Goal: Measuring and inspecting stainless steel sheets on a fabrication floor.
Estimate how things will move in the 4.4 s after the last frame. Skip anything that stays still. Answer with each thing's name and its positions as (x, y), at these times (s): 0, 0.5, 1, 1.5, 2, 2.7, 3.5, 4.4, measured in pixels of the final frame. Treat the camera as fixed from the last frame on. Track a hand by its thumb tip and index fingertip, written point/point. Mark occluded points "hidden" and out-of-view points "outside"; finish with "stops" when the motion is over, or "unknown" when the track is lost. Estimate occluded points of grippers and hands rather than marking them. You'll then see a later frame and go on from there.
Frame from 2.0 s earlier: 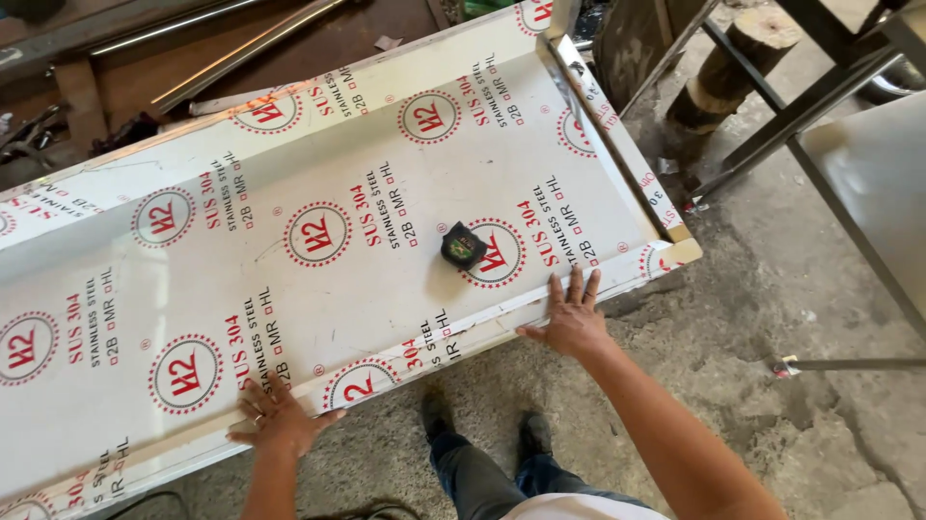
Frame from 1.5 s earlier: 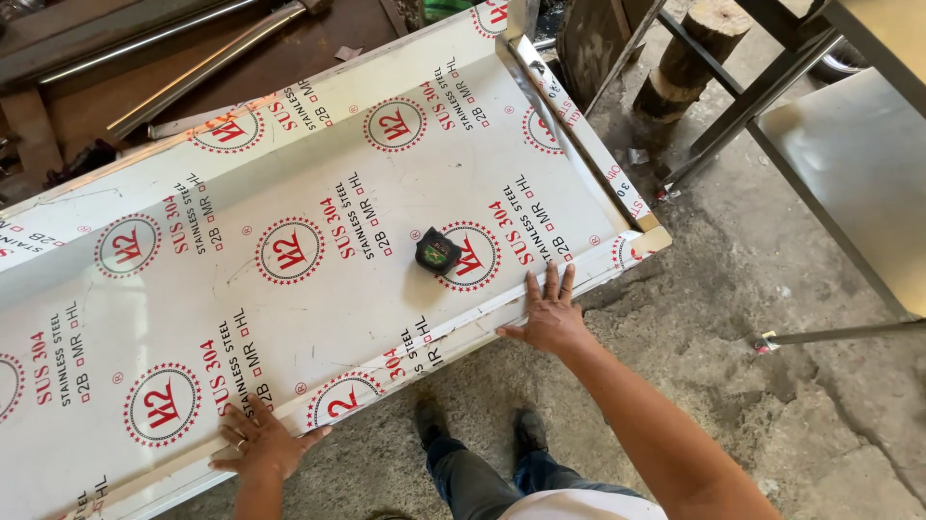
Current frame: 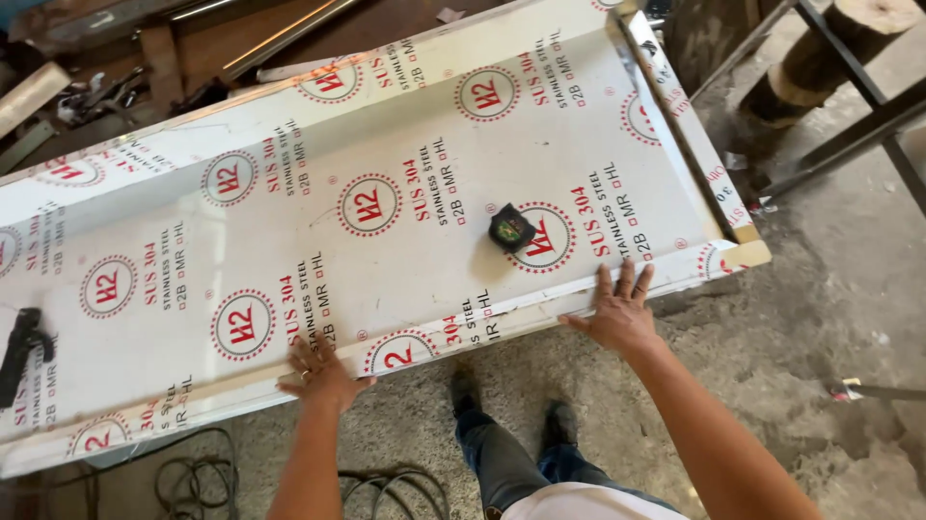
left hand: (376, 380)/(313, 332) (376, 380)/(313, 333) (373, 382)/(310, 335) (372, 383)/(310, 336) (371, 384)/(310, 339) (371, 379)/(310, 335) (354, 367)/(354, 331) (435, 217)/(384, 204)
right hand: (559, 323)/(604, 263) (558, 322)/(603, 262) (557, 323)/(602, 264) (556, 322)/(601, 263) (556, 322)/(600, 262) (555, 318)/(600, 261) (651, 275)/(707, 245) (588, 91)/(644, 70)

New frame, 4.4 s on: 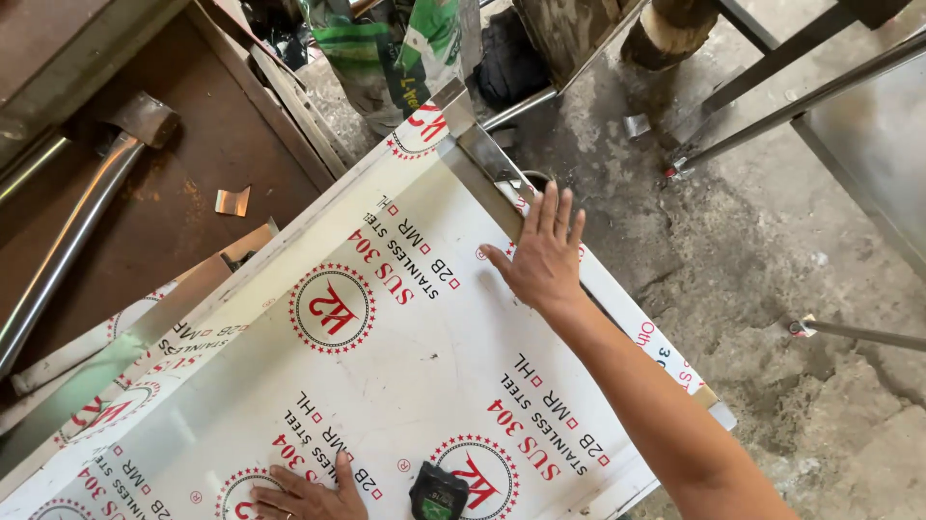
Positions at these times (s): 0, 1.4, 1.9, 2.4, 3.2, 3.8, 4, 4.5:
left hand: (345, 453)/(269, 470) outside outside outside unknown

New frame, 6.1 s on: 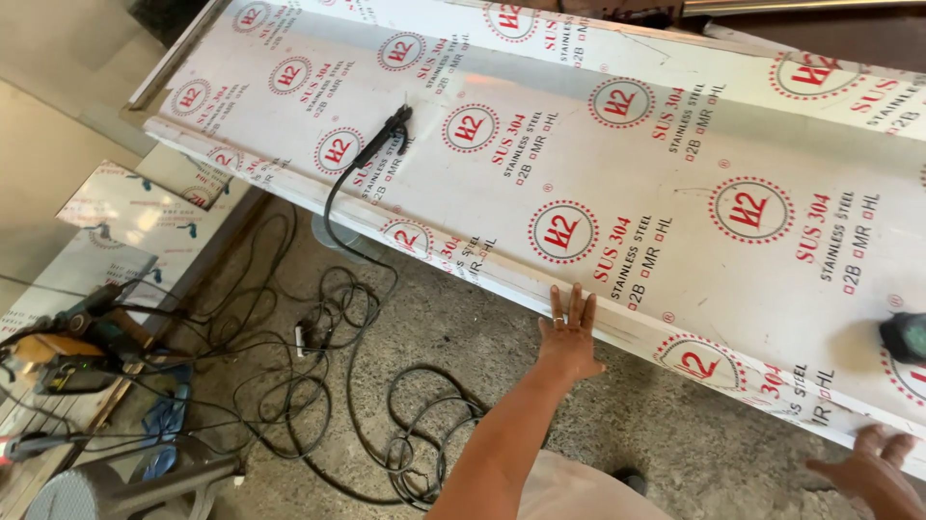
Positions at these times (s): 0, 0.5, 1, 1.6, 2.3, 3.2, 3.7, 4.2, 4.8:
left hand: (601, 367)/(590, 292) (589, 375)/(583, 302) (597, 382)/(589, 307) stops
right hand: (809, 487)/(838, 433) (770, 479)/(855, 446) (794, 496)/(890, 465) (793, 497)/(888, 465) (793, 499)/(888, 466) (809, 509)/(888, 466) stops

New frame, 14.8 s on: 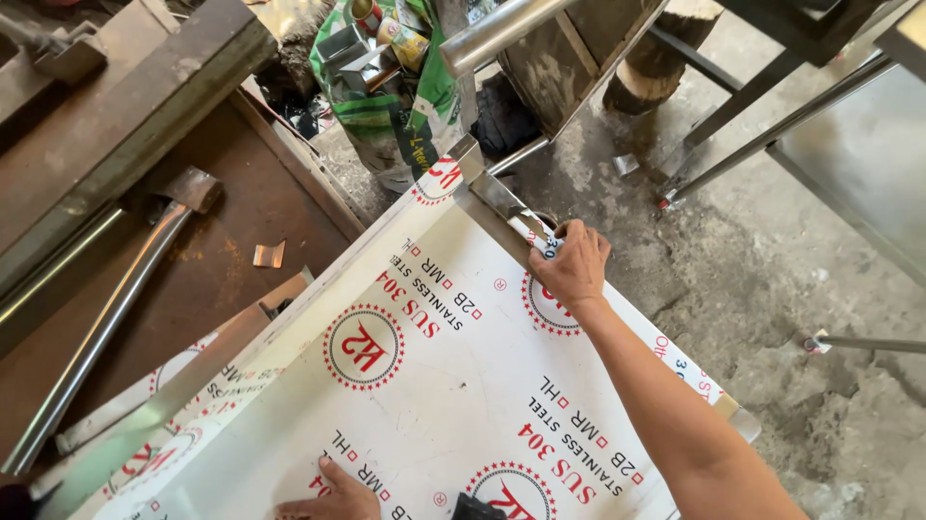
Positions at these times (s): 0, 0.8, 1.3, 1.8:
left hand: (324, 461)/(281, 513) outside outside outside
right hand: (534, 251)/(560, 234) (542, 400)/(578, 360) (546, 393)/(587, 355) (542, 392)/(582, 354)

